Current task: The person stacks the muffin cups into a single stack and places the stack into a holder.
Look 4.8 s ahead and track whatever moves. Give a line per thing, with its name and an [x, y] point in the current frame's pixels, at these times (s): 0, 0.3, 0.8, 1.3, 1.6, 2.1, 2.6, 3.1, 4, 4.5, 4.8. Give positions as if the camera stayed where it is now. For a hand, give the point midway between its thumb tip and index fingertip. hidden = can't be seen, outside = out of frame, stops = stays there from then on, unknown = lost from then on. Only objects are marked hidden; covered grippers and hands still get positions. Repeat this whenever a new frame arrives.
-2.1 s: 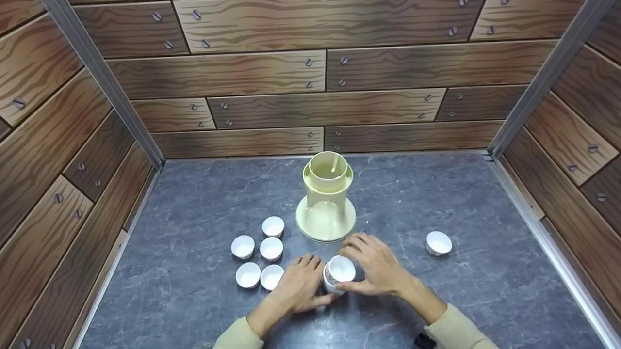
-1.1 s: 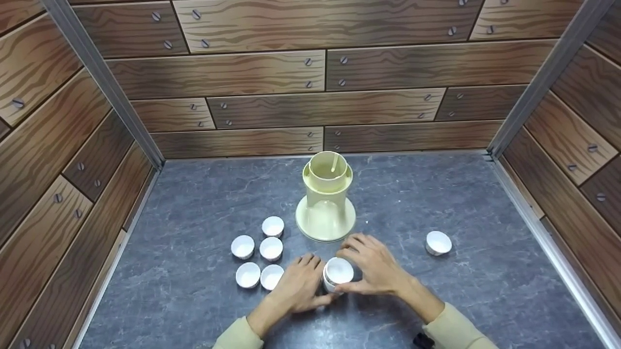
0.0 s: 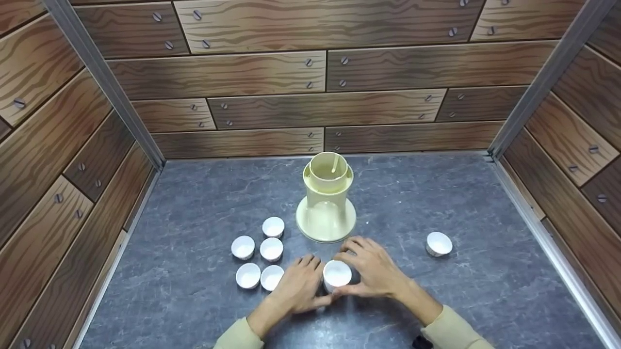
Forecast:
right hand: [341, 278] [341, 278] [343, 277] [351, 273] [358, 271] [373, 266] [392, 260] [406, 255] [422, 248] [430, 246] [433, 245]

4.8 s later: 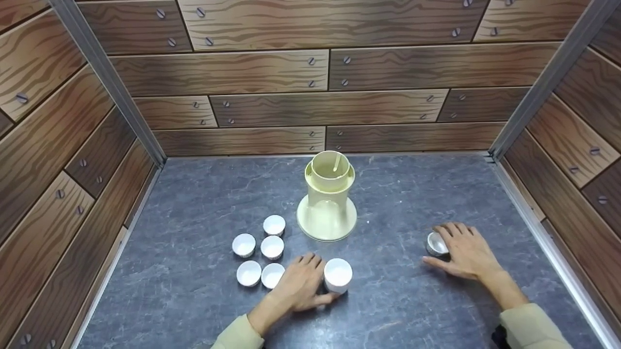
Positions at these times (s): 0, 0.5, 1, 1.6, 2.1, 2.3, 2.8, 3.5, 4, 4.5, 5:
white paper muffin cup: [438, 244] [438, 245] [439, 247] [435, 247] [431, 248] [428, 249] [420, 249] [406, 250] [396, 252] [384, 254] [378, 255]
right hand: [434, 245] [436, 247] [438, 247] [433, 247] [428, 248] [426, 249] [417, 249] [404, 250] [395, 252] [385, 256] [379, 257]

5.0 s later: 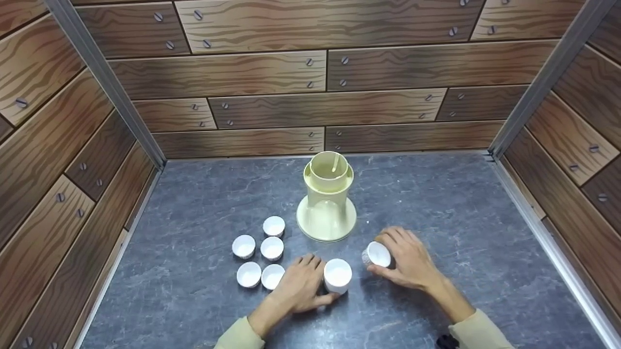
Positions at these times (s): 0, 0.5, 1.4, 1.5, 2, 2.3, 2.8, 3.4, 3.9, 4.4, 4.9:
white paper muffin cup: [376, 255] [370, 256] [360, 259] [359, 259] [353, 263] [350, 264] [347, 266] [342, 268] [340, 270] stops
right hand: [378, 257] [372, 257] [362, 260] [362, 260] [355, 265] [351, 266] [348, 268] [344, 271] stops

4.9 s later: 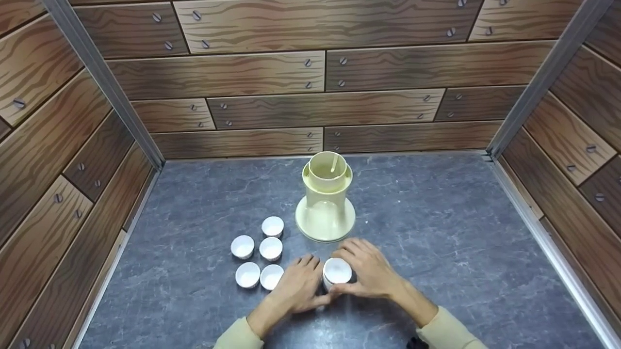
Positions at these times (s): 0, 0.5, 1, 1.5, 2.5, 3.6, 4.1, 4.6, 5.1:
left hand: [340, 280] [340, 279] [340, 280] [339, 280] [339, 281] [309, 274] [290, 271] [283, 272] [282, 278]

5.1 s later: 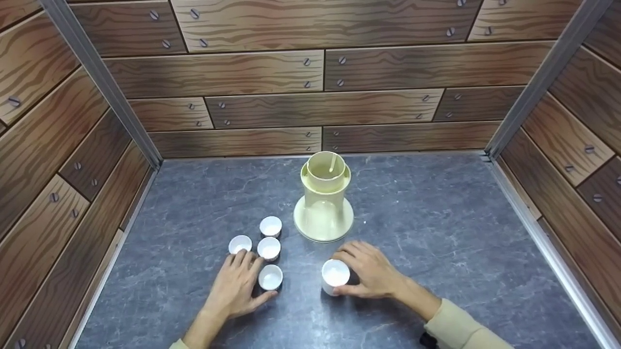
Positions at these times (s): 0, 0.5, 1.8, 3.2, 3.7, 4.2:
white paper muffin cup: [270, 277] [270, 277] [271, 279] [296, 281] [301, 277] [305, 275]
left hand: [280, 278] [280, 280] [281, 280] [305, 284] [309, 280] [312, 277]

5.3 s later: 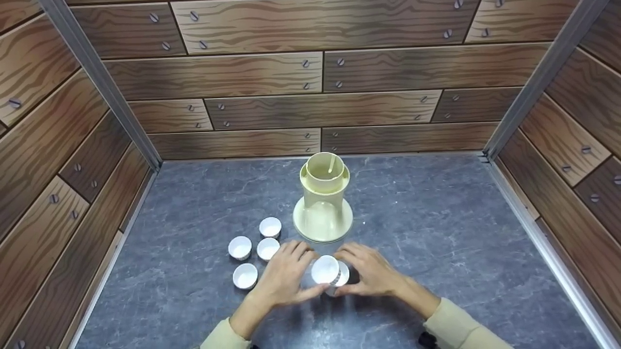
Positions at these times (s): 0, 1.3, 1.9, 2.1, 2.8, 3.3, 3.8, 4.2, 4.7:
left hand: [333, 272] [341, 273] [342, 273] [342, 273] [340, 273] [338, 274] [339, 274] [333, 273] [312, 276]

